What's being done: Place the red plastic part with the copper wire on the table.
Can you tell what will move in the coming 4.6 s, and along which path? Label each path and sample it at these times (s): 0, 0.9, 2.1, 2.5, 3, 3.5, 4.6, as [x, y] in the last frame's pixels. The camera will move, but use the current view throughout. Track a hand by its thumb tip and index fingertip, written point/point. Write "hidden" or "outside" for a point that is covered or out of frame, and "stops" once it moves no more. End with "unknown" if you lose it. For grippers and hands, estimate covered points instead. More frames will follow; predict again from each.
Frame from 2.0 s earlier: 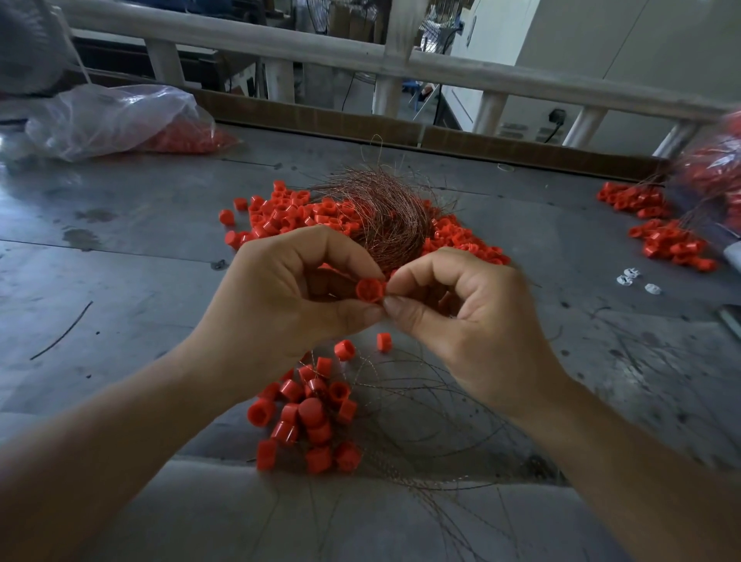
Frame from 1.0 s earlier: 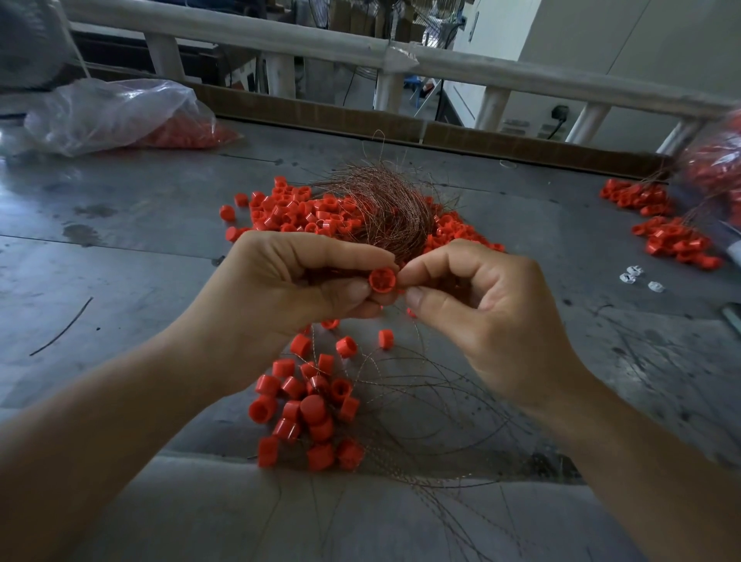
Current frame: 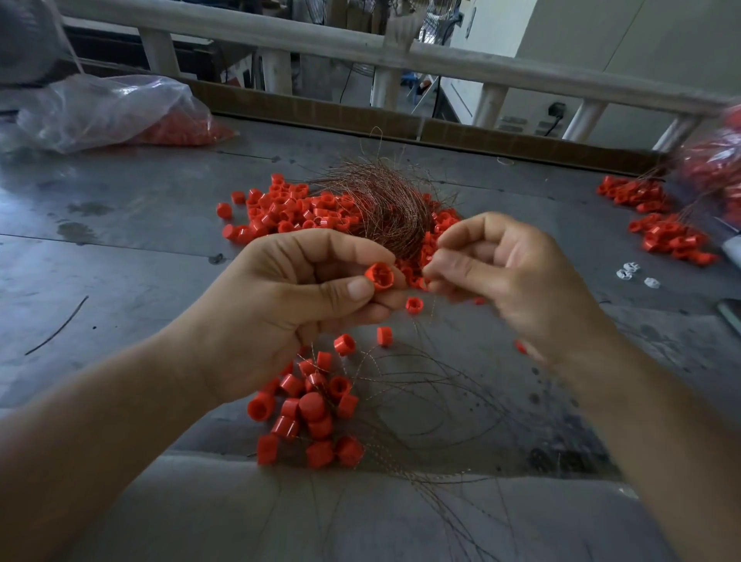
red plastic cap: [380, 276] [378, 279] [373, 281] [375, 288] [376, 295] [380, 296] [394, 319]
small red plastic insert: hidden hidden [395, 274] [385, 287] [383, 295] [385, 296] hidden
thin copper wire: [408, 286] [411, 318] [409, 321] hidden hidden hidden hidden
left hand: [388, 299]/[403, 265] [364, 298]/[396, 277] [368, 302]/[392, 281] [372, 306]/[397, 283] [374, 314]/[400, 283] [376, 315]/[406, 291] [425, 360]/[422, 235]
right hand: [426, 259]/[439, 245] [447, 261]/[450, 264] [392, 295]/[381, 259] [378, 300]/[371, 263] [376, 305]/[374, 261] [377, 305]/[376, 265] [379, 323]/[372, 320]

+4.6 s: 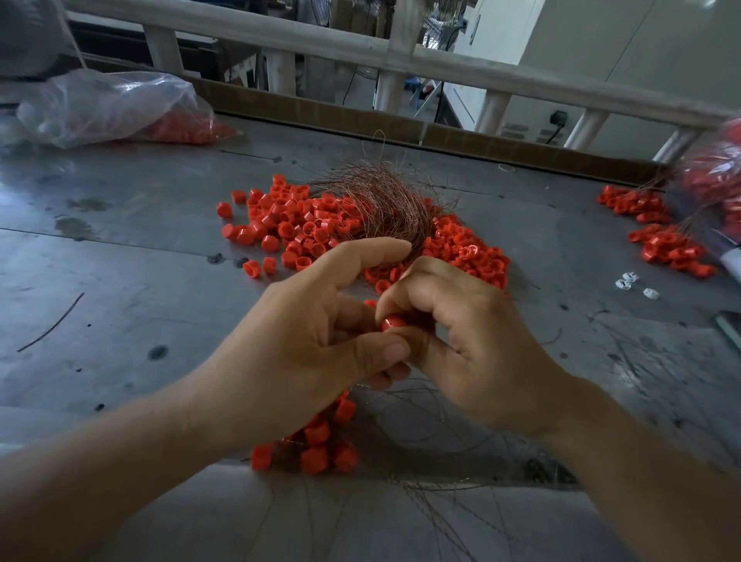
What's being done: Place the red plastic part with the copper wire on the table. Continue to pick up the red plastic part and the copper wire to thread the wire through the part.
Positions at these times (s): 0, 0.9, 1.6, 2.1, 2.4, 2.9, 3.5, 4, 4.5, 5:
red plastic cap: [394, 324] hidden [333, 324] stops
red plastic cap: hidden hidden hidden [270, 266] [270, 266] [284, 256] [361, 312] [357, 308] [376, 320] [383, 300]
thin copper wire: hidden [391, 289] [368, 331] [370, 333] [370, 344] hidden hidden hidden hidden hidden
right hand: [378, 328]/[371, 324] [385, 300]/[370, 297] [385, 339]/[401, 343] [382, 344]/[401, 348] [392, 321]/[407, 332] [407, 298]/[422, 314] [388, 275]/[391, 252] [402, 264]/[400, 251] [379, 293]/[356, 256] [398, 272]/[379, 230]

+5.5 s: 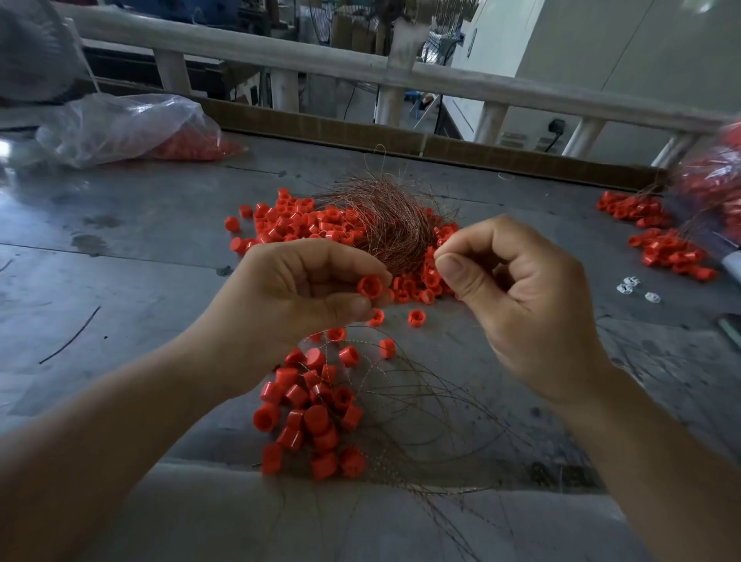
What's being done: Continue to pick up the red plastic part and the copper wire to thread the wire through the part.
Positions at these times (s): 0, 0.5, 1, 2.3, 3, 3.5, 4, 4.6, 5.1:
red plastic cap: [370, 287] [366, 294] [376, 290] [386, 291] [388, 298] [386, 304] [388, 310] [383, 305] [379, 304]
small red plastic insert: hidden hidden hidden hidden hidden hidden hidden [448, 264] [422, 286]
thin copper wire: [411, 267] [397, 282] [399, 277] [403, 299] [411, 306] [438, 319] [445, 342] [439, 338] [432, 339]
left hand: [369, 314]/[393, 278] [375, 329]/[398, 271] [383, 323]/[402, 274] [371, 309]/[404, 265] [372, 319]/[409, 293] [388, 326]/[404, 288] [393, 340]/[405, 298] [371, 330]/[403, 301] [366, 323]/[403, 291]
right hand: [432, 250]/[434, 254] [408, 274]/[410, 283] [413, 276]/[406, 279] [406, 300]/[391, 297] [402, 298]/[420, 280] [459, 286]/[454, 284] [426, 289]/[422, 284] [454, 263]/[435, 252] [418, 278]/[401, 267]

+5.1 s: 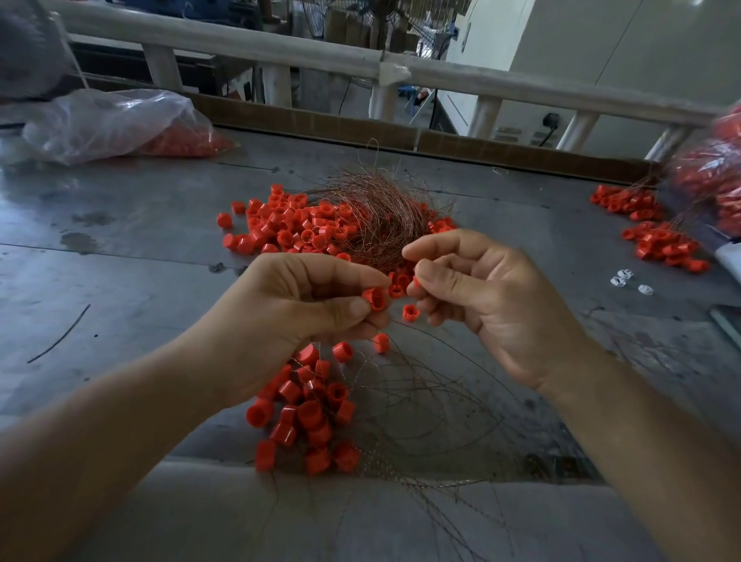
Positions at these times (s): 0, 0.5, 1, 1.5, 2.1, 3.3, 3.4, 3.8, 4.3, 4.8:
red plastic cap: [375, 299] [373, 297] [374, 303] [378, 307] [380, 312] [392, 322] [386, 314] [359, 281] [345, 308] [334, 330]
small red plastic insert: [418, 280] [390, 290] [380, 303] [382, 306] [383, 312] hidden hidden hidden hidden hidden
thin copper wire: [428, 334] [417, 334] hidden hidden hidden hidden hidden hidden [389, 295] [367, 324]
left hand: [363, 318]/[400, 286] [367, 317]/[392, 290] [368, 322]/[391, 302] [373, 328]/[399, 308] [382, 332]/[400, 314] [416, 350]/[421, 257] [411, 313]/[424, 267] [356, 273]/[393, 260] [355, 306]/[370, 286] [340, 360]/[350, 328]
right hand: [415, 273]/[397, 261] [382, 306]/[377, 275] [373, 316]/[370, 282] [371, 319]/[372, 288] [369, 321]/[372, 292] [366, 328]/[368, 333] [353, 334]/[368, 328] [368, 327]/[376, 309] [396, 292]/[401, 319] [380, 352]/[384, 357]

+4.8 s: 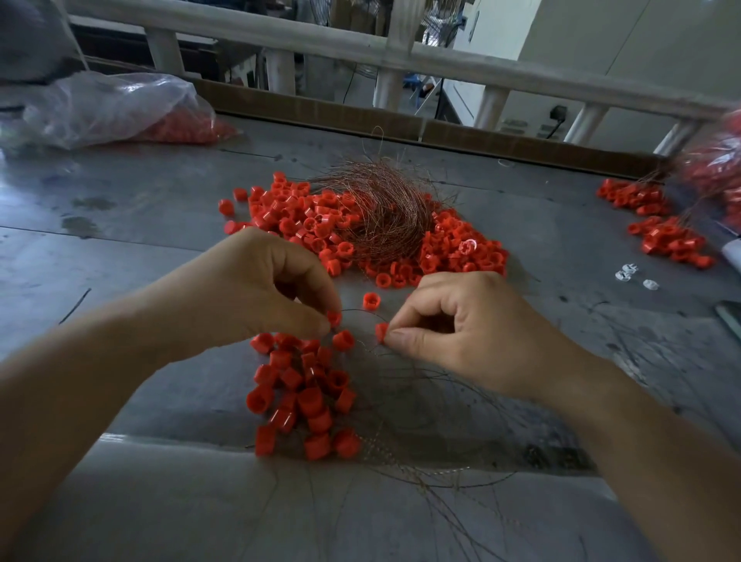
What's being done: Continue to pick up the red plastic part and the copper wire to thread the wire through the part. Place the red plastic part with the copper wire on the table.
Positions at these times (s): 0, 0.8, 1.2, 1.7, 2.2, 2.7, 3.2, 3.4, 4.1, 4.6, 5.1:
red plastic cap: hidden [286, 265] [303, 259] [315, 269] [319, 272] [323, 271] hidden hidden hidden hidden hidden
thin copper wire: [366, 313] [374, 337] hidden hidden hidden hidden hidden hidden hidden hidden hidden
thin copper wire: hidden hidden hidden hidden hidden [422, 242] [401, 251] [394, 259] [377, 286] [381, 297] [377, 301]
left hand: [337, 347]/[348, 316] [300, 269]/[293, 252] [315, 265]/[318, 251] [326, 275]/[334, 260] [329, 279]/[340, 264] [335, 280]/[346, 263] [383, 285]/[393, 247] [393, 286]/[400, 273] [404, 331]/[389, 314] [372, 314]/[372, 299] [360, 308]/[367, 294]
right hand: [378, 341]/[382, 345] [397, 283]/[406, 301] [435, 259]/[436, 265] [388, 279]/[387, 241] [387, 281]/[389, 234] [427, 244]/[426, 235] [423, 238]/[417, 231] [405, 250]/[400, 242] [377, 278]/[376, 277] [393, 292]/[394, 300] [384, 296]/[397, 299]

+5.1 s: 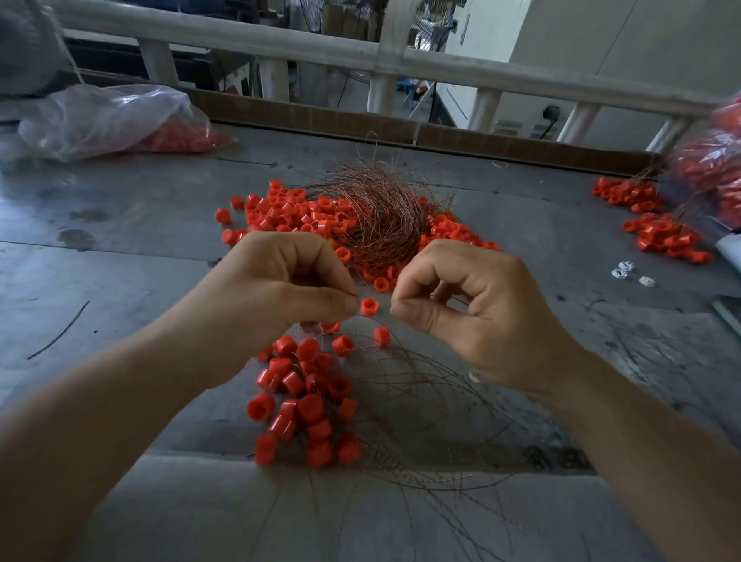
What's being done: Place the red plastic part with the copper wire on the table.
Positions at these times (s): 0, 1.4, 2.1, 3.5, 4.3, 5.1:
red plastic cap: hidden [340, 286] [365, 277] [384, 285] [374, 278] [367, 281]
thin copper wire: [376, 306] [388, 283] [387, 284] [402, 297] [430, 299] [416, 315]
left hand: [359, 314]/[366, 299] [372, 328]/[392, 266] [372, 315]/[394, 265] [388, 313]/[401, 271] [356, 309]/[387, 273] [367, 306]/[394, 268]
right hand: [383, 300]/[396, 304] [396, 275]/[406, 281] [382, 288]/[391, 294] [376, 299]/[378, 300] [451, 275]/[453, 271] [448, 252]/[435, 242]

